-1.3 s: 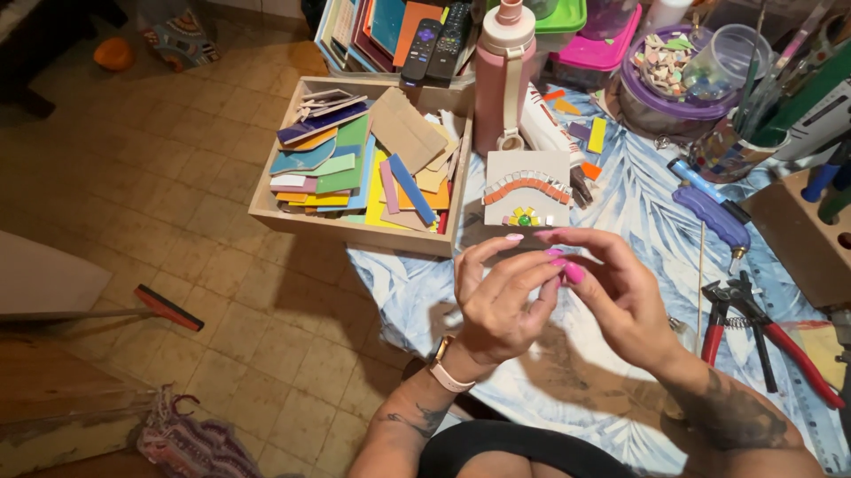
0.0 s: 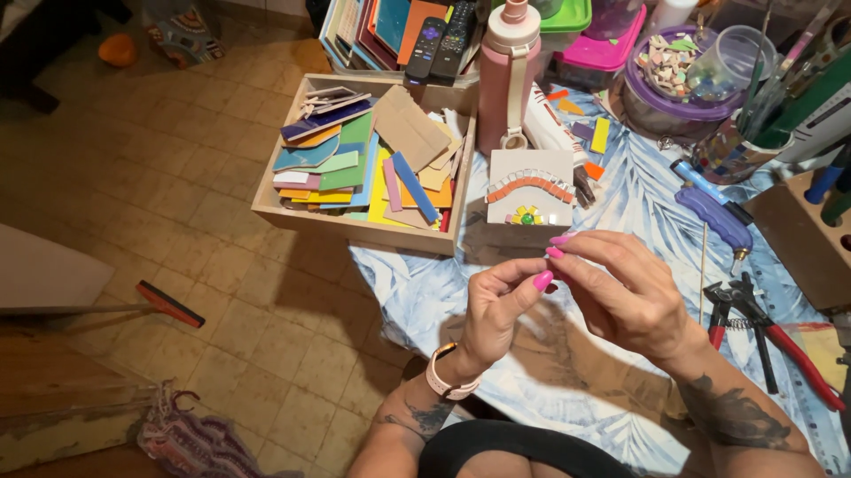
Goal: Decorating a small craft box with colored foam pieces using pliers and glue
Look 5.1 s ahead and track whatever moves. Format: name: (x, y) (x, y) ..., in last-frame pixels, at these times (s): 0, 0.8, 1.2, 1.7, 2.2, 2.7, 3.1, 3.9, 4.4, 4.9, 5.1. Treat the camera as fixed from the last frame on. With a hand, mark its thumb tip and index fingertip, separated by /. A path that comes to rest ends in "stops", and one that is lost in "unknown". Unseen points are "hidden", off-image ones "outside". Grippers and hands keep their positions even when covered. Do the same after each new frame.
right hand: (559, 259)/(549, 259) (563, 263)/(549, 260) (560, 265)/(549, 263) (562, 262)/(551, 258) (555, 260)/(551, 264) (556, 262)/(547, 272) (555, 265)/(545, 275) (549, 273)/(544, 275) stops

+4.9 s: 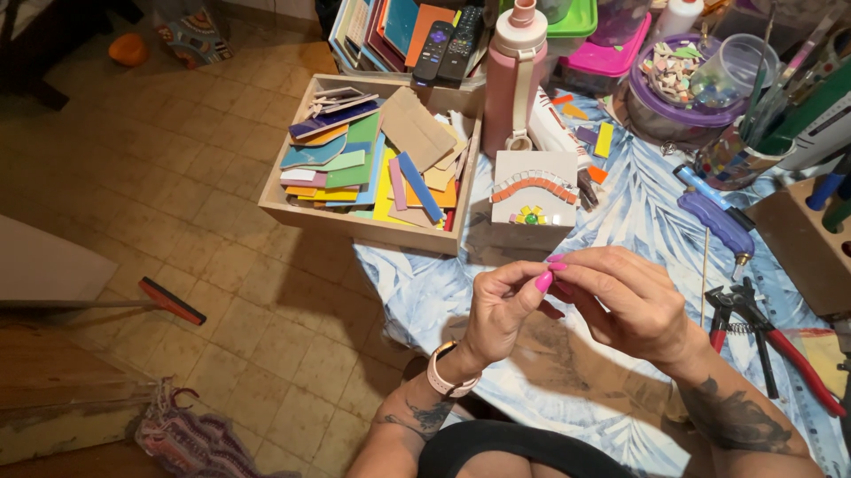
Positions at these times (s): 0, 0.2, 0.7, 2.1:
tiny pale mosaic piece: (549, 268) (549, 269) (549, 270) (521, 229)
left hand: (550, 275)/(564, 275) (550, 276)/(563, 275) (551, 277)/(565, 275) (507, 230)/(530, 229)
right hand: (555, 269)/(550, 272) (554, 269)/(549, 272) (555, 268)/(549, 271) (566, 268)/(565, 250)

